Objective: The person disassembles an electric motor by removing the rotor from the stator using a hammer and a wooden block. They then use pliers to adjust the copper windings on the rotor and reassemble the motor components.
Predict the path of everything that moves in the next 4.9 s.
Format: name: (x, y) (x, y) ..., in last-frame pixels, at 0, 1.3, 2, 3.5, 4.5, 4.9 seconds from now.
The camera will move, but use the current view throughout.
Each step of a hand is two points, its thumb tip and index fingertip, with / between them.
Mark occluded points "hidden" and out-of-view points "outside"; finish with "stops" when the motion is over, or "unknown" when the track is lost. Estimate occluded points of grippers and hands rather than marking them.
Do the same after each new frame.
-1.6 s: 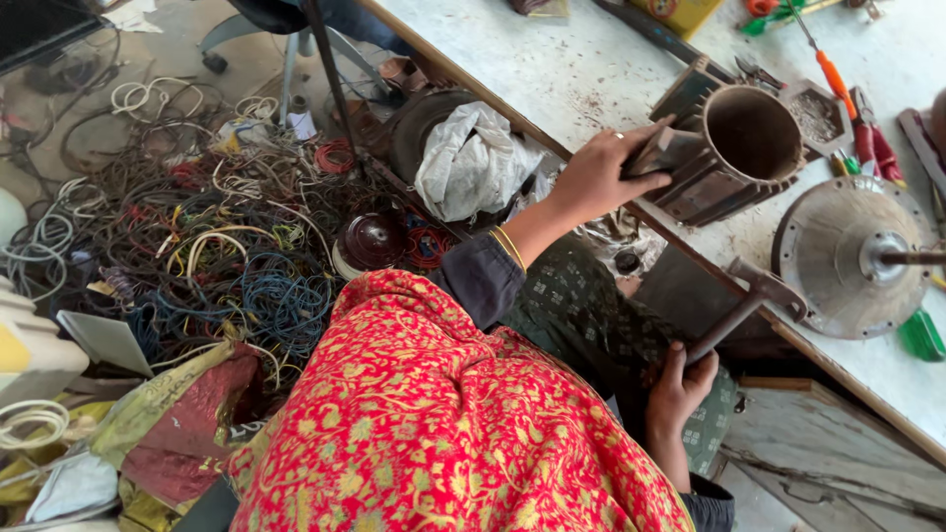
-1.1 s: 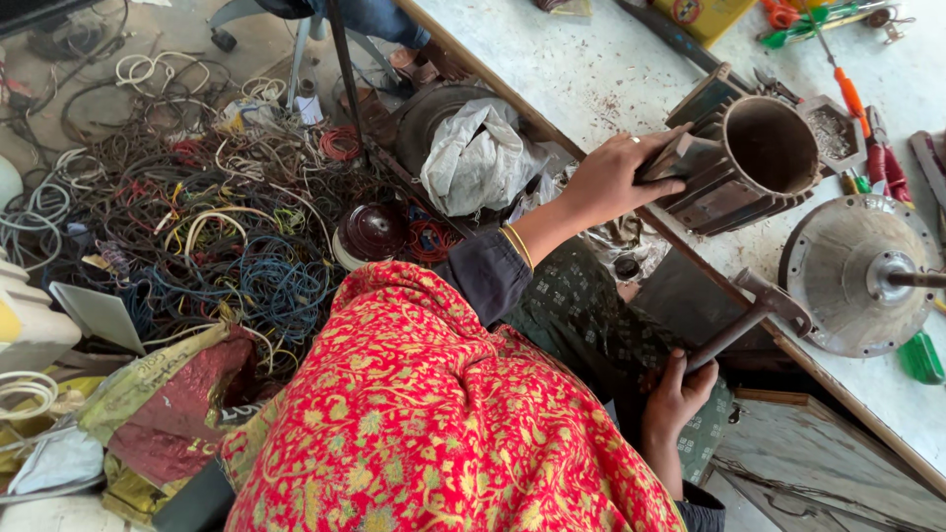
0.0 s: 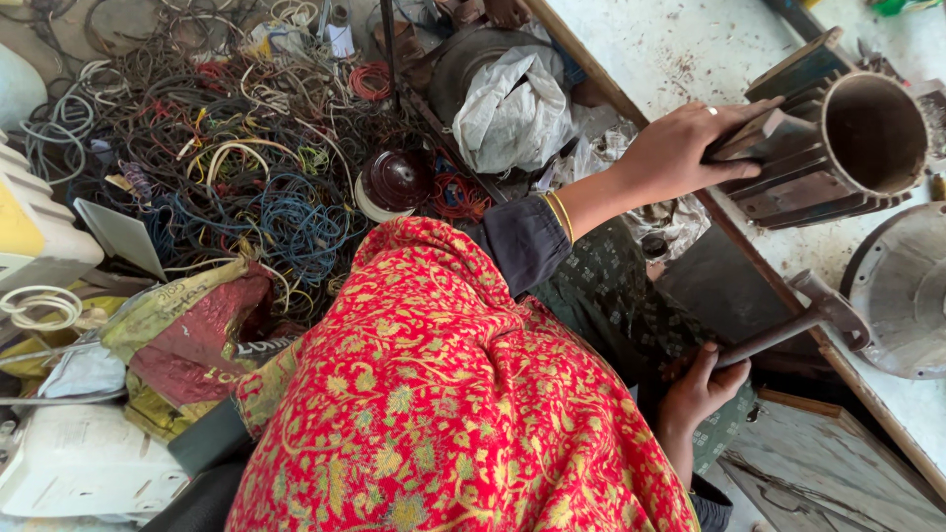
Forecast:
metal claw hammer: (801, 322) (793, 317) (782, 314) (802, 194) outside hidden
left hand: (755, 177)/(768, 101) (753, 175)/(766, 102) (742, 173)/(752, 105) (643, 297)/(664, 276) (640, 276)/(660, 262) (628, 265)/(648, 251)
right hand: (712, 345)/(724, 349) (709, 340)/(717, 347) (704, 336)/(711, 342) (713, 286)/(745, 261) (486, 93)/(522, 34) (577, 173)/(595, 140)

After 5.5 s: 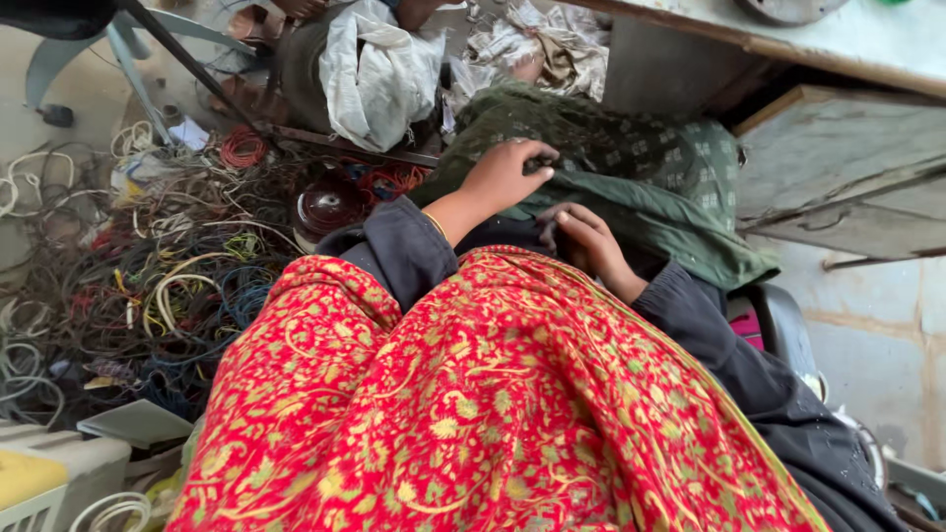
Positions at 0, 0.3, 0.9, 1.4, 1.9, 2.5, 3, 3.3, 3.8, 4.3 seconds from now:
left hand: (551, 171)/(554, 155) (561, 158)/(563, 137) (556, 150)/(557, 130) (561, 158)/(562, 139) (559, 181)/(562, 160) (557, 187)/(560, 166) (555, 196)/(557, 171) (556, 197)/(559, 172) stops
right hand: (567, 215)/(547, 217) (617, 198)/(592, 196) (675, 191)/(659, 186) (668, 186)/(653, 180) (663, 177)/(648, 174) (660, 179)/(644, 176) (659, 179)/(642, 177) (659, 182)/(644, 178) stops

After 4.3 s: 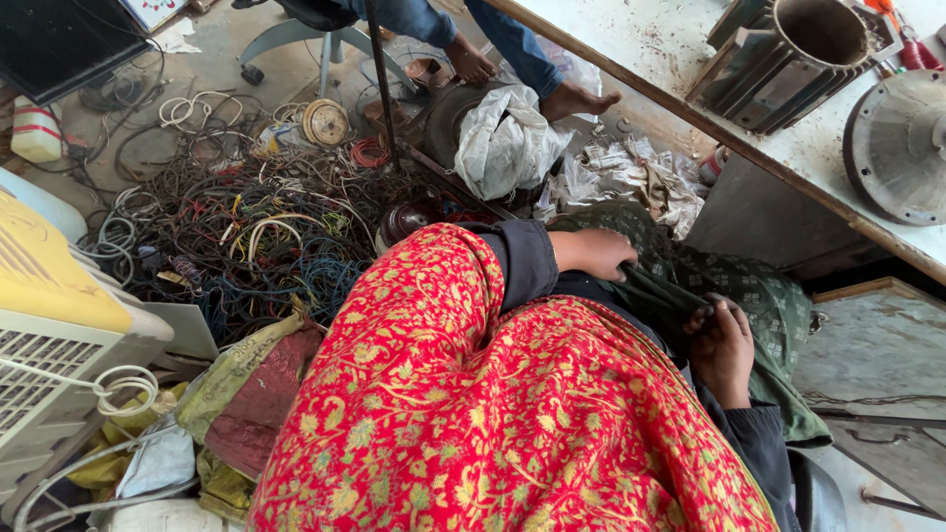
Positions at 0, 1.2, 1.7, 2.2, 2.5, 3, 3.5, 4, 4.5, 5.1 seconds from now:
left hand: (620, 282)/(631, 264) (621, 283)/(633, 265) (622, 284)/(632, 266) (620, 282)/(632, 264) (621, 283)/(633, 265) (605, 278)/(617, 262) (615, 234)/(622, 218) (622, 227)/(632, 213) (628, 269)/(637, 258) (639, 255)/(648, 243)
right hand: (723, 303)/(712, 295) (724, 304)/(713, 296) (724, 305)/(713, 296) (722, 302)/(711, 293) (724, 304)/(712, 296) (702, 297)/(691, 288) (699, 299)/(689, 292) (776, 250)/(781, 248) outside outside

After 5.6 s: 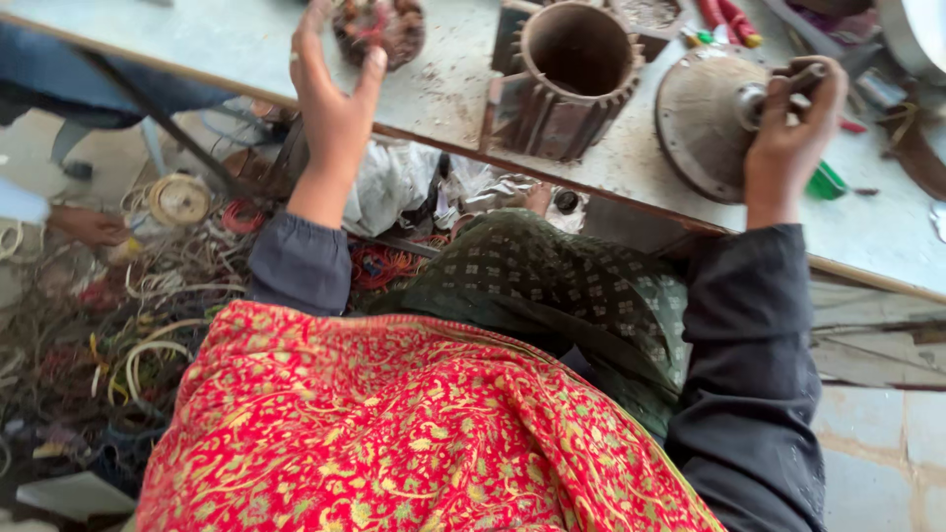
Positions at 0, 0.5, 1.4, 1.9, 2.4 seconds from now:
finned cylindrical motor housing: (562, 81) (562, 81) (583, 109) (568, 113) (555, 118)
rotor with copper windings and shaft: (378, 30) (394, 28) (591, 47) (580, 68) (586, 72)
left hand: (381, 61)/(323, 12) outside outside (610, 7)/(612, 2) (605, 12)/(611, 12)
right hand: (780, 87)/(798, 71) (769, 84)/(799, 71) (666, 94)/(629, 74) (625, 129)/(621, 103) (622, 130)/(618, 104)

